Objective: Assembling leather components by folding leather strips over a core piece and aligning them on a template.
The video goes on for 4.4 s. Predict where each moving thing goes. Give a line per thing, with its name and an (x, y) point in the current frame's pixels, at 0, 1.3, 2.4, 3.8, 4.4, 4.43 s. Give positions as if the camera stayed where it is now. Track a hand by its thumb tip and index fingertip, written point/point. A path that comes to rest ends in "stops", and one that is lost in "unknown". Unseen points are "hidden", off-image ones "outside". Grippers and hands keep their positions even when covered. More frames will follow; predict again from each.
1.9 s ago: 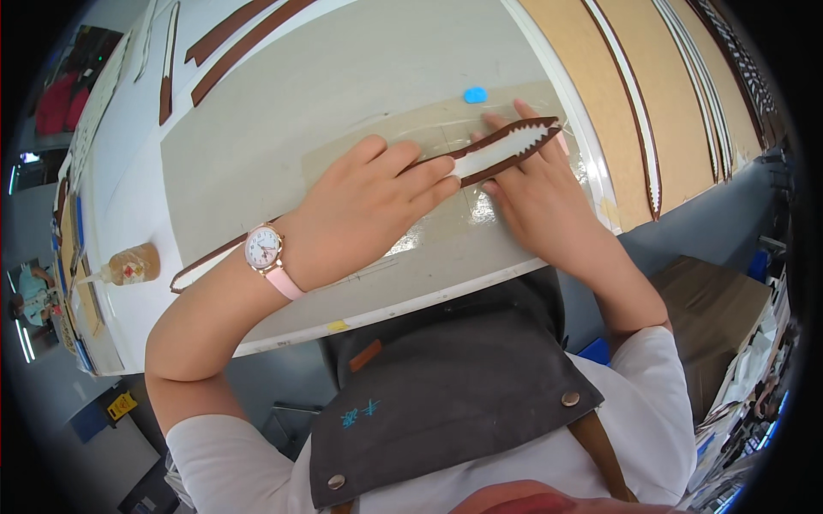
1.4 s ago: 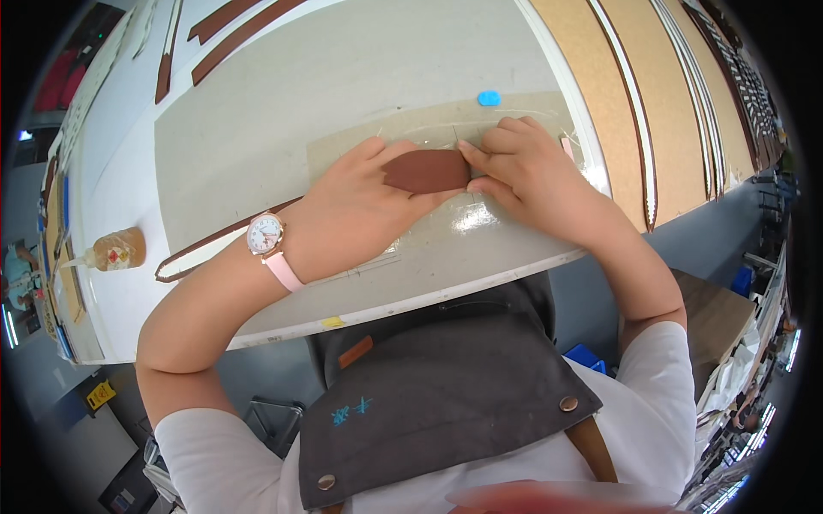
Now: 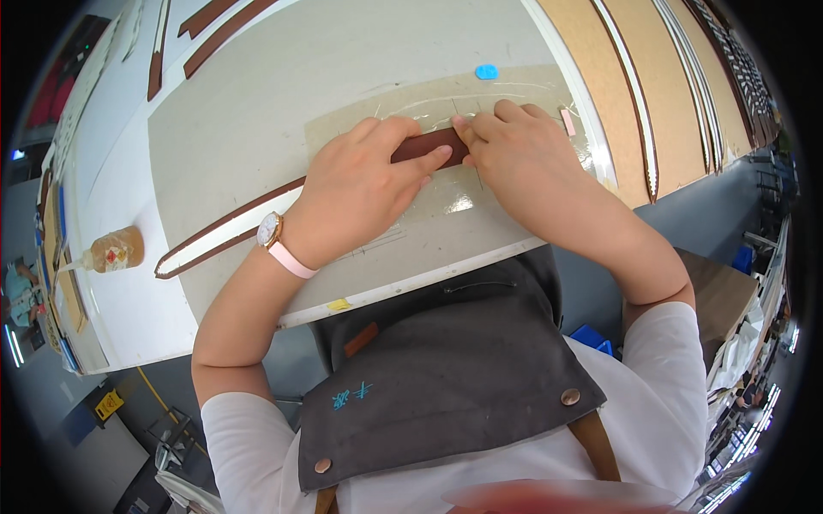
brown leather strip with white core: (411, 149) (386, 156) (383, 158) (385, 172) stops
left hand: (412, 181)/(442, 156) (389, 185)/(410, 162) (392, 181)/(399, 165) (354, 175)/(385, 164) (362, 166)/(381, 155) (362, 167)/(381, 156)
right hand: (479, 161)/(460, 124) (481, 183)/(466, 152) (477, 182)/(467, 149) (425, 211)/(424, 155) (402, 230)/(416, 155) (407, 228)/(422, 153)

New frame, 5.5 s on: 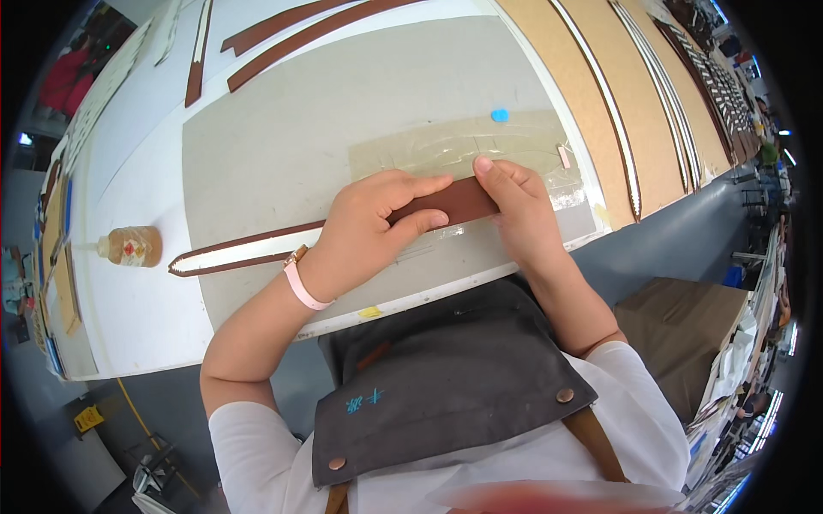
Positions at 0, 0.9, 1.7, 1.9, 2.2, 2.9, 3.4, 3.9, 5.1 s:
brown leather strip with white core: (411, 208) (419, 204) (420, 191) (416, 194) (415, 194) (366, 196) (397, 194) (293, 223) (296, 226)
small blue chalk piece: (499, 116) (499, 116) (499, 116) (499, 116) (499, 116) (499, 116) (499, 116) (506, 109) (415, 173)
left hand: (437, 215)/(450, 189) (437, 235)/(459, 191) (402, 203)/(424, 171) (406, 219)/(417, 177) (406, 218)/(415, 178) (376, 220)/(390, 189) (364, 223)/(388, 198) (368, 223)/(391, 198) (375, 229)/(393, 201)
right hand: (476, 153)/(473, 198) (508, 149)/(498, 187) (485, 217)/(480, 185) (484, 217)/(479, 182) (481, 220)/(477, 181) (485, 220)/(475, 180) (492, 193)/(482, 161) (511, 107)/(508, 101) (420, 179)/(420, 171)

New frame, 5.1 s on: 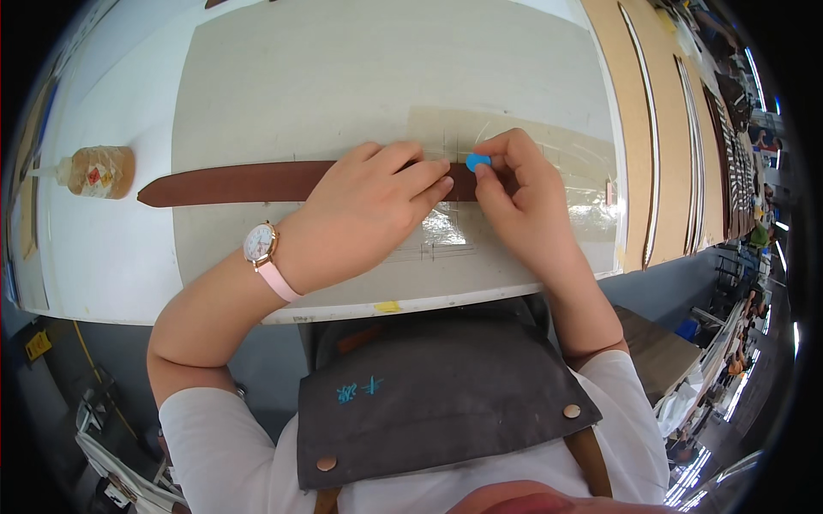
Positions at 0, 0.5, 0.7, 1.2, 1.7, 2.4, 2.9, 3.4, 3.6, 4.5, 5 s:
brown leather strip with white core: (315, 180) (317, 179) (313, 178) (429, 16) (486, 179) (473, 181) (460, 168) (449, 182) (452, 178) (438, 172) (480, 168)
small blue chalk piece: (477, 162) (461, 162) (489, 142) (535, 129) stops
left hand: (410, 208)/(440, 183) (409, 209)/(440, 185) (410, 203)/(439, 184) (480, 45)/outside (290, 126)/(306, 57) (218, 195)/(258, 136) (210, 197)/(225, 165) (191, 212)/(208, 179) (198, 202)/(212, 168) (190, 199)/(167, 170) (473, 189)/(508, 177)
right hand: (478, 169)/(482, 161) (464, 170)/(465, 162) (485, 148)/(489, 134) (486, 273)/(511, 212) (582, 207)/(609, 166) (556, 220)/(564, 193) (539, 216)/(555, 183) (528, 237)/(548, 202) (533, 233)/(552, 195) stops

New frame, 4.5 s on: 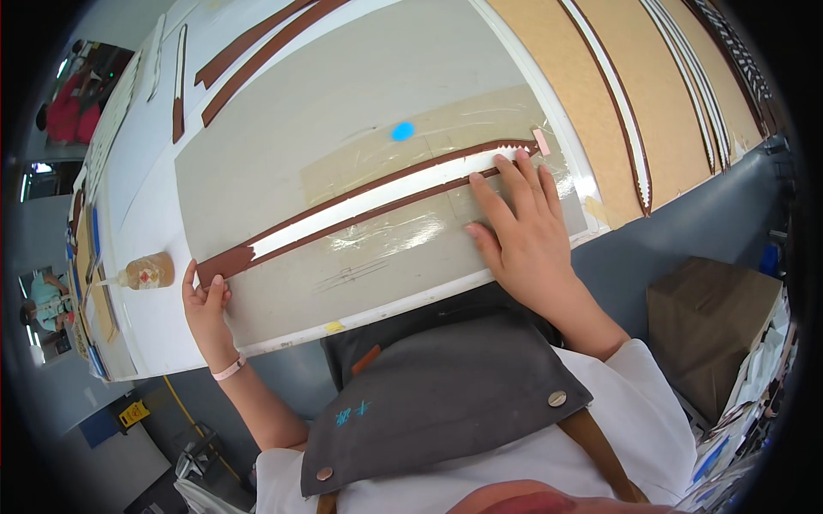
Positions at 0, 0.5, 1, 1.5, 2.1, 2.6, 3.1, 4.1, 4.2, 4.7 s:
brown leather strip with white core: (370, 202) (377, 189) (428, 174) (449, 170) (456, 165) (391, 189) (381, 196) (404, 181) stops
left hand: (214, 277)/(197, 261) (375, 211)/(402, 186) (398, 205)/(440, 185) (397, 203)/(437, 182) (397, 202)/(434, 184) (416, 220)/(421, 187) (365, 216)/(369, 178) (388, 204)/(428, 180) stops
right hand: (472, 226)/(477, 179) (475, 223)/(479, 177) (474, 226)/(479, 178) (515, 210)/(520, 182) (471, 187)/(458, 159) (452, 191)/(446, 161) (451, 182)/(457, 167) (450, 190)/(454, 172) (452, 191)/(444, 158) (456, 192)/(438, 155)

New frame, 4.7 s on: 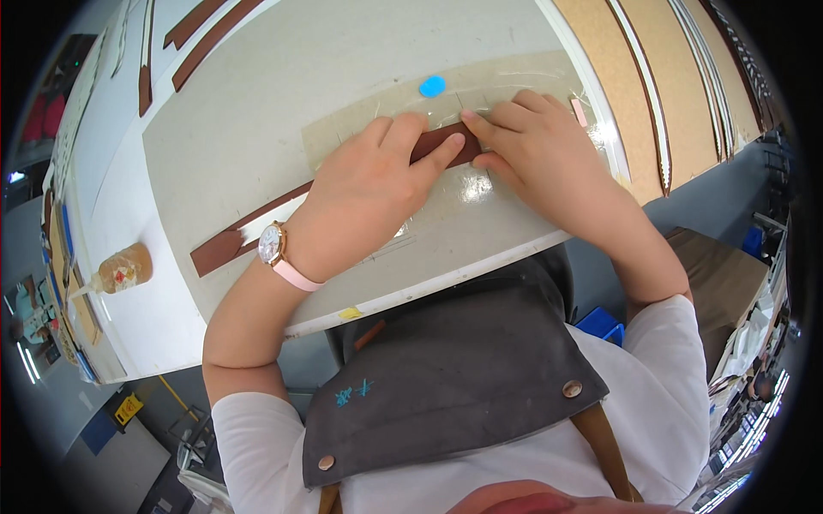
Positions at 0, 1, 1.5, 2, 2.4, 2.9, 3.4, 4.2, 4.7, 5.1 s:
brown leather strip with white core: (424, 144) (424, 164) (402, 160) (389, 175) (293, 209) (305, 200) (388, 174) (360, 202) (382, 178) (395, 162)
left hand: (404, 171)/(454, 144) (390, 161)/(443, 136) (376, 163)/(402, 141) (378, 163)/(397, 147) (377, 164)/(401, 150) (386, 185)/(402, 151) (406, 185)/(395, 160) (377, 169)/(395, 146) (349, 187)/(384, 146) (389, 178)/(408, 138)
right hand: (483, 158)/(465, 115) (483, 186)/(474, 156) (476, 188)/(470, 152) (397, 239)/(407, 164) (419, 212)/(441, 134) (439, 191)/(468, 113) (475, 146)/(480, 135) (467, 146)/(482, 200) (515, 140)/(509, 137) (488, 167)/(478, 146)

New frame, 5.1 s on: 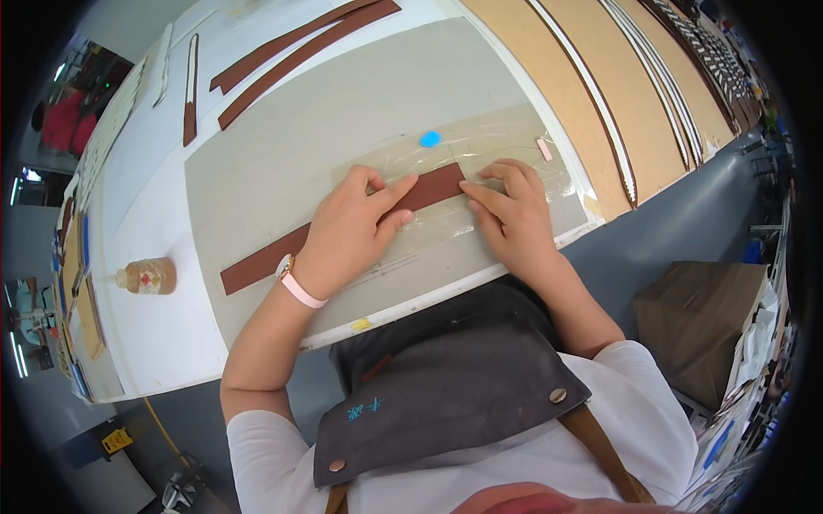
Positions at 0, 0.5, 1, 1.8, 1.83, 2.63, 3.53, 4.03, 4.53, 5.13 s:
brown leather strip with white core: (401, 202) (392, 207) (393, 207) (352, 208) (352, 207) (352, 212) (347, 215) (358, 216) (371, 208) (370, 206)
small blue chalk piece: (430, 139) (430, 139) (430, 139) (430, 139) (430, 139) (430, 139) (430, 139) (430, 140) (391, 210) hidden
left hand: (396, 215)/(411, 183) (397, 225)/(408, 183) (399, 223)/(407, 185) (373, 235)/(383, 196) (372, 235)/(382, 197) (367, 236)/(377, 204) (352, 237)/(367, 213) (357, 234)/(369, 214) (362, 235)/(374, 215) (365, 236)/(376, 218)
right hand: (476, 204)/(466, 186) (485, 198)/(475, 180) (469, 211)/(459, 189) (467, 214)/(460, 188) (467, 214)/(460, 188) (471, 212)/(465, 194) (471, 210)/(468, 194) (436, 145)/(434, 138) (400, 210)/(393, 204) (404, 220)/(402, 218)

